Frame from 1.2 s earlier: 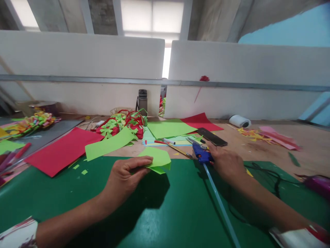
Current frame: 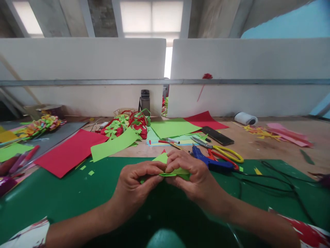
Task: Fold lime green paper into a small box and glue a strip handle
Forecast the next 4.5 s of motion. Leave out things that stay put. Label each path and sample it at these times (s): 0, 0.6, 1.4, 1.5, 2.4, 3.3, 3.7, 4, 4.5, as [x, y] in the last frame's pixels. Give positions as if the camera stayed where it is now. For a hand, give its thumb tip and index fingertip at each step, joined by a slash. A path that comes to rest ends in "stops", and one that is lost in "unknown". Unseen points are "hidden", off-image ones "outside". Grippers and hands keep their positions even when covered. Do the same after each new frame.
folded lime green paper box: [164, 168] [166, 171] [165, 168] [164, 168] [165, 167] [158, 172] [165, 184] [166, 185] [161, 189]
left hand: [161, 176]/[166, 179] [163, 178]/[169, 181] [162, 176]/[164, 179] [161, 178]/[164, 181] [162, 177]/[166, 181] [143, 148]/[145, 150] [138, 148]/[135, 141] [152, 167]/[151, 170] [162, 167]/[157, 161]
right hand: [165, 176]/[166, 178] [166, 179]/[168, 182] [168, 170]/[168, 178] [167, 173]/[166, 178] [171, 173]/[169, 183] [175, 154]/[168, 149] [173, 165]/[168, 169] [174, 165]/[172, 146] [173, 172]/[167, 147]

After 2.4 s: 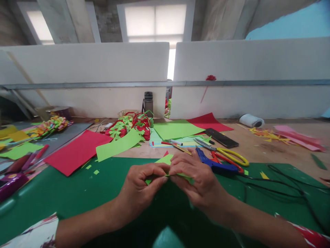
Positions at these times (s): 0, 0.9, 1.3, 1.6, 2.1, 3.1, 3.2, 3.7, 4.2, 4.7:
folded lime green paper box: [168, 168] [161, 173] [168, 185] [169, 186] [164, 189] [168, 180] [165, 182] [165, 185] [164, 184] [160, 187]
left hand: [165, 178]/[168, 181] [147, 149]/[148, 151] [141, 148]/[138, 143] [156, 168]/[155, 170] [165, 168]/[160, 162] [169, 171]/[164, 175] [168, 173]/[164, 176] [166, 164]/[164, 172] [169, 178]/[167, 187] [171, 172]/[165, 186]
right hand: [173, 174]/[172, 183] [177, 155]/[171, 151] [176, 166]/[171, 170] [177, 167]/[175, 148] [176, 173]/[170, 149] [174, 174]/[175, 170] [174, 175]/[176, 173] [173, 179]/[167, 176] [172, 178]/[170, 177] [175, 183]/[166, 177]

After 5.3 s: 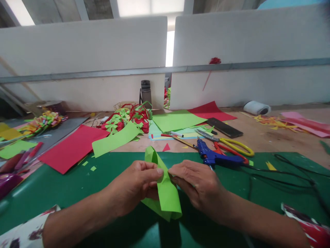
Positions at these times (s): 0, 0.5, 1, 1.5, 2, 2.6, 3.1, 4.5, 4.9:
folded lime green paper box: [165, 187] [162, 184] [165, 184] [166, 183] [165, 182] [165, 179] [166, 186] [164, 178] [166, 183]
left hand: [167, 172]/[167, 179] [164, 169]/[159, 173] [169, 175]/[167, 177] [171, 172]/[168, 172] [167, 167]/[166, 167] [168, 170]/[155, 169] [167, 173]/[167, 174] [163, 176]/[169, 181] [158, 165]/[166, 164]
right hand: [174, 179]/[166, 177] [167, 213]/[173, 191] [179, 188]/[169, 181] [181, 186]/[169, 170] [180, 186]/[167, 165] [184, 190]/[174, 169] [176, 181]/[168, 177] [183, 185]/[180, 191] [186, 182]/[178, 186]

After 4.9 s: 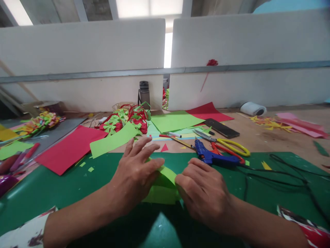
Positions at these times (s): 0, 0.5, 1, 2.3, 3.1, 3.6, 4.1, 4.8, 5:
folded lime green paper box: [163, 183] [163, 186] [163, 190] [165, 194] [166, 193] [163, 189] [165, 191] [163, 183] [163, 185]
left hand: [156, 165]/[164, 164] [157, 168]/[164, 171] [157, 171]/[165, 175] [157, 185]/[168, 187] [158, 183]/[171, 182] [156, 174]/[166, 178] [156, 177]/[168, 180] [155, 169]/[162, 172] [154, 166]/[163, 169]
right hand: [183, 182]/[175, 185] [184, 186]/[169, 179] [183, 190]/[168, 183] [176, 183]/[168, 186] [177, 183]/[164, 180] [178, 182]/[163, 175] [173, 179]/[168, 181] [167, 209]/[168, 169] [177, 169]/[169, 167]

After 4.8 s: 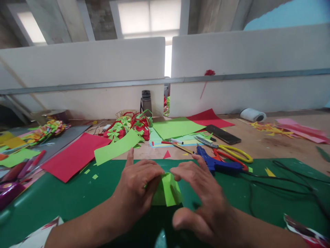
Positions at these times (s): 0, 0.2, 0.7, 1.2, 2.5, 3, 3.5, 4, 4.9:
folded lime green paper box: [167, 189] [167, 192] [166, 198] [164, 199] [169, 200] [167, 200] [165, 201] [167, 203] [168, 205]
left hand: [159, 175]/[166, 179] [158, 173]/[166, 176] [159, 173]/[168, 178] [158, 177]/[165, 182] [162, 179]/[167, 187] [163, 181]/[167, 190] [160, 180]/[165, 190] [164, 182]/[167, 192] [163, 185]/[168, 194]
right hand: [172, 214]/[171, 175] [180, 176]/[172, 173] [175, 178]/[172, 185] [175, 178]/[172, 185] [177, 184]/[177, 193] [176, 184]/[171, 189] [177, 179]/[175, 185] [172, 185]/[174, 190] [177, 186]/[172, 194]

